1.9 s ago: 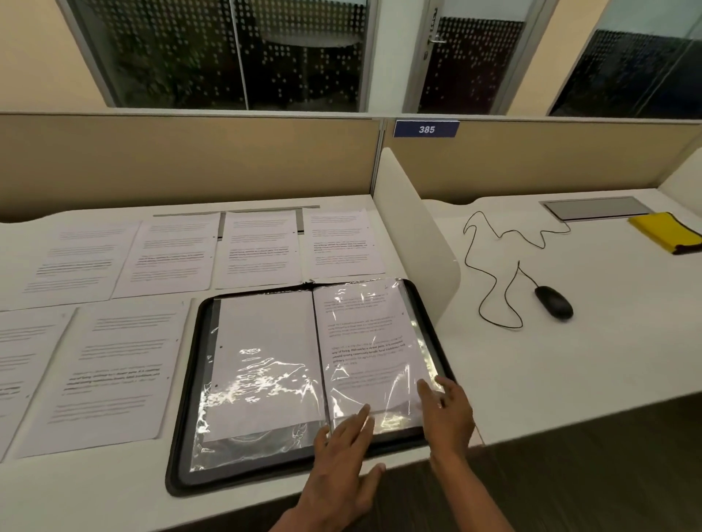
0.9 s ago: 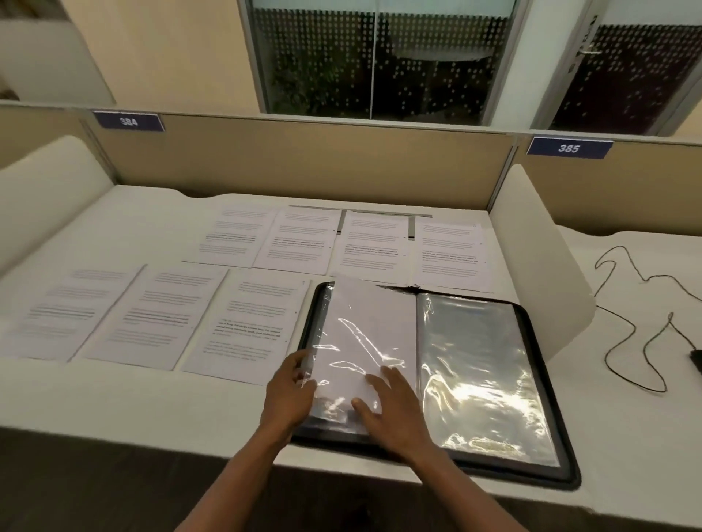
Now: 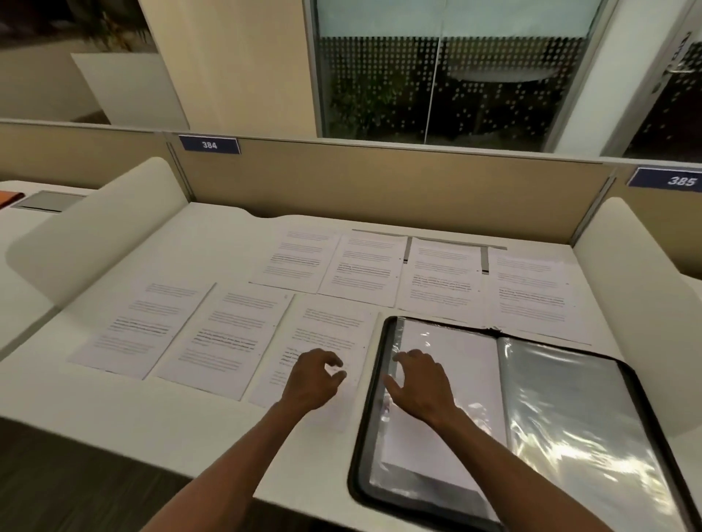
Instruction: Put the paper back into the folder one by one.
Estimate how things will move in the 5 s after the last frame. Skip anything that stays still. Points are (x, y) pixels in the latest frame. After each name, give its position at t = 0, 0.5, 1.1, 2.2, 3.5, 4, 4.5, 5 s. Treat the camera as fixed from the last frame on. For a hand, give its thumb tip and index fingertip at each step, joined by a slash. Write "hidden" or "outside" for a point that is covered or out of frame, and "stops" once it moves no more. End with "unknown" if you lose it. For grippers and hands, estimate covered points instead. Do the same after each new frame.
printed paper sheet: (299, 258) (299, 258) (295, 252) (311, 250) outside outside outside outside
left hand: (342, 368)/(337, 361) (277, 278)/(266, 271) (275, 261)/(251, 252) (288, 252)/(288, 236) (490, 511)/(497, 480) (535, 503)/(541, 469) outside outside
right hand: (377, 369)/(388, 350) (307, 293)/(317, 275) (287, 275)/(303, 273) (334, 269)/(337, 265) outside outside outside outside

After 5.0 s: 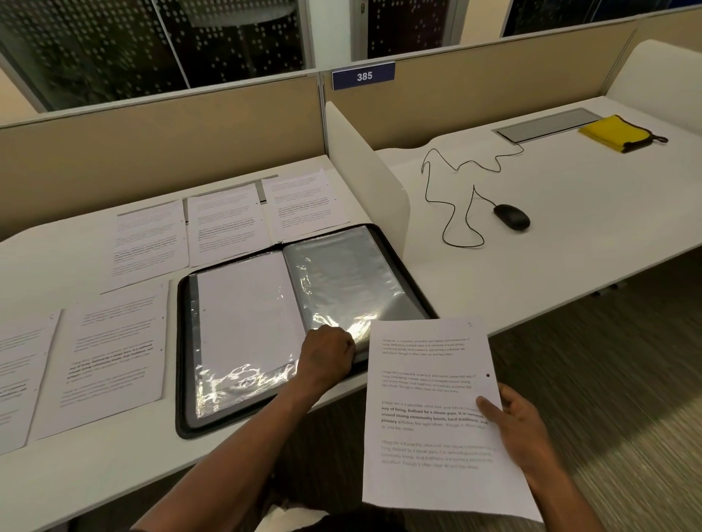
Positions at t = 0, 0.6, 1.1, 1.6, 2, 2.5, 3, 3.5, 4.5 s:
printed paper sheet: (437, 410) (428, 427) (381, 423) (386, 429) (397, 414) (386, 388) (380, 373) (374, 355) (363, 334)
left hand: (350, 345)/(349, 350) (353, 337)/(349, 340) (355, 340)/(354, 335) (394, 321)/(390, 319) (405, 323)/(402, 323) (351, 411)/(335, 392) (334, 414)/(322, 396) (346, 378)/(332, 353) (357, 351)/(351, 351)
right hand: (478, 402)/(475, 390) (470, 409)/(466, 394) (424, 401)/(419, 392) (426, 398)/(415, 401) (428, 373)/(419, 377) (418, 356)/(409, 364) (445, 385)/(426, 390) (415, 402)/(418, 389) (390, 385)/(393, 372)

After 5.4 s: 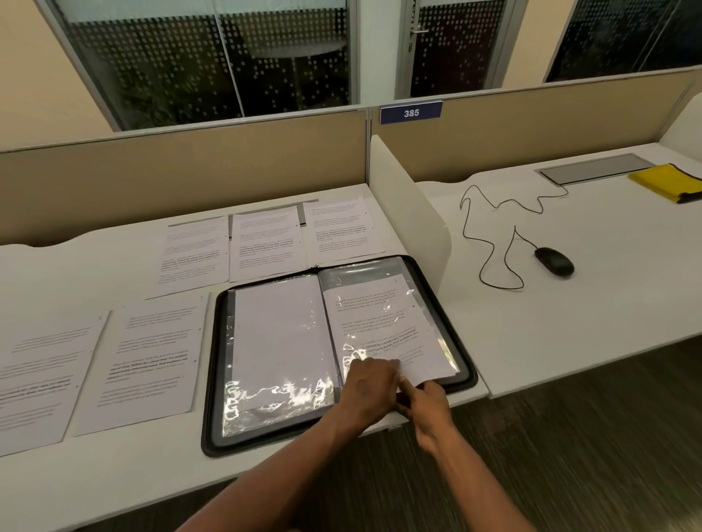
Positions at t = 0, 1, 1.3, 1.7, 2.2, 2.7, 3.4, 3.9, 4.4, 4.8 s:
clear plastic sleeve: (386, 324) (382, 325) (381, 318) (380, 322) (357, 305) (272, 343) stops
printed paper sheet: (386, 338) (374, 320) (370, 308) (368, 315) (351, 298) (271, 334) (273, 334) stops
left hand: (397, 372)/(393, 380) (383, 364)/(390, 359) (385, 365)/(390, 360) (372, 363)/(376, 355) (315, 344)/(321, 341) (227, 355)/(215, 342) (232, 376)/(225, 364) (234, 387)/(221, 364) (194, 346)/(188, 338) (165, 300)/(155, 290)
right hand: (402, 376)/(396, 373) (383, 391)/(385, 368) (381, 385)/(379, 356) (424, 355)/(442, 351) (359, 319)/(363, 308) (216, 381)/(219, 370) (235, 384)/(256, 355) (241, 390)/(259, 367) (215, 343)/(225, 324) (187, 303)/(203, 281)

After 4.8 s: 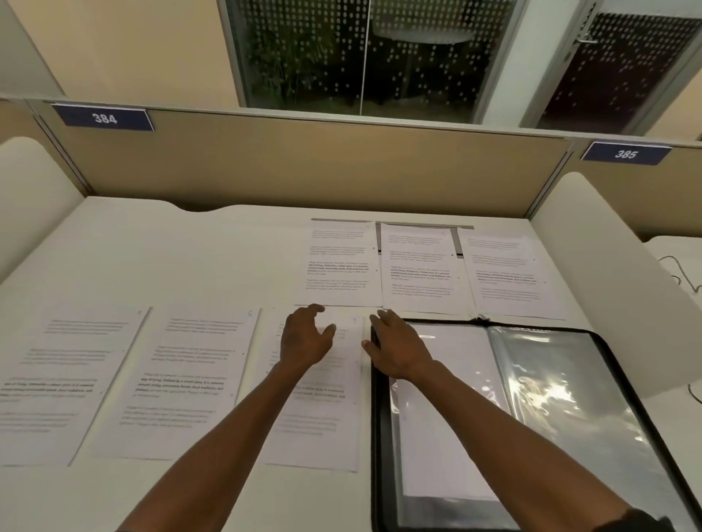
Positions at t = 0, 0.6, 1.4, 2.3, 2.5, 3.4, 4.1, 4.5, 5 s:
clear plastic sleeve: (587, 417) (587, 417) (587, 417) (587, 417) (587, 417) (587, 417) (567, 412) (572, 417) (576, 421)
printed paper sheet: (340, 263) (339, 262) (337, 256) (509, 393) (531, 451) outside outside outside outside
left hand: (335, 323)/(321, 306) (340, 277)/(305, 264) (328, 242)/(322, 233) (510, 385)/(488, 370) (517, 452)/(518, 431) outside/(621, 517) (609, 505)/(599, 515) (621, 510)/(618, 509) outside/(627, 526)
right hand: (363, 337)/(374, 310) (338, 302)/(359, 289) (388, 277)/(392, 287) (588, 472)/(599, 457) (643, 529)/(633, 517) outside outside outside outside

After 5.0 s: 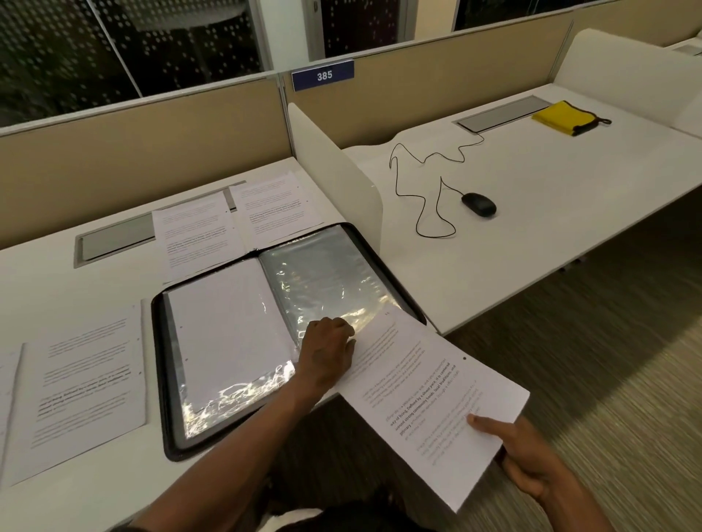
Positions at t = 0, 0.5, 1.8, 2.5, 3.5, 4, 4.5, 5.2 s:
clear plastic sleeve: (331, 291) (333, 290) (334, 291) (330, 292) (324, 291) (321, 288) (320, 287) (260, 283)
printed paper sheet: (422, 397) (418, 393) (375, 367) (358, 354) (318, 289) (313, 280) (309, 281) (258, 273)
left hand: (351, 342)/(351, 339) (338, 359)/(337, 343) (359, 361)/(344, 340) (338, 348)/(334, 356) (326, 342)/(328, 348) (327, 342)/(330, 341) (321, 339)/(323, 339) (236, 303)/(247, 302)
right hand: (463, 430)/(458, 398) (463, 413)/(462, 393) (408, 394)/(412, 383) (355, 375)/(354, 352) (327, 352)/(328, 333) (322, 345)/(323, 313) (347, 335)/(351, 333) (265, 309)/(267, 293)

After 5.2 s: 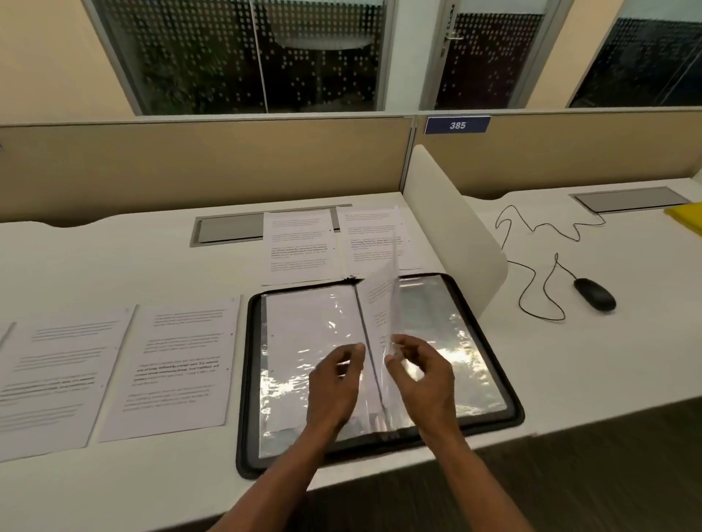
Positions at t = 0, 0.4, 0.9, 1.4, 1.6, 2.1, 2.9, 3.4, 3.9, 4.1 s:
clear plastic sleeve: (381, 329) (314, 354) (311, 359) (310, 359) (302, 368) stops
printed paper sheet: (381, 318) (314, 346) (307, 348) (301, 344) (290, 342) stops
printed paper sheet: (301, 247) (301, 247) (301, 247) (301, 247) (301, 247) (299, 246) (277, 258) (312, 317) (366, 407) (390, 426)
left hand: (356, 344)/(360, 343) (283, 354)/(278, 344) (267, 383)/(261, 364) (255, 325)/(257, 317) (256, 287)/(255, 282) (266, 274)/(248, 256) (245, 274)/(243, 265) (269, 322)/(265, 312) (328, 390)/(322, 353) (353, 402)/(348, 367)
right hand: (382, 359)/(386, 342) (274, 401)/(274, 387) (295, 382)/(312, 346) (291, 382)/(309, 346) (289, 384)/(307, 345) (286, 378)/(305, 340) (302, 257)/(299, 275) (336, 343)/(347, 331) (445, 402)/(415, 418) (433, 429)/(430, 426)

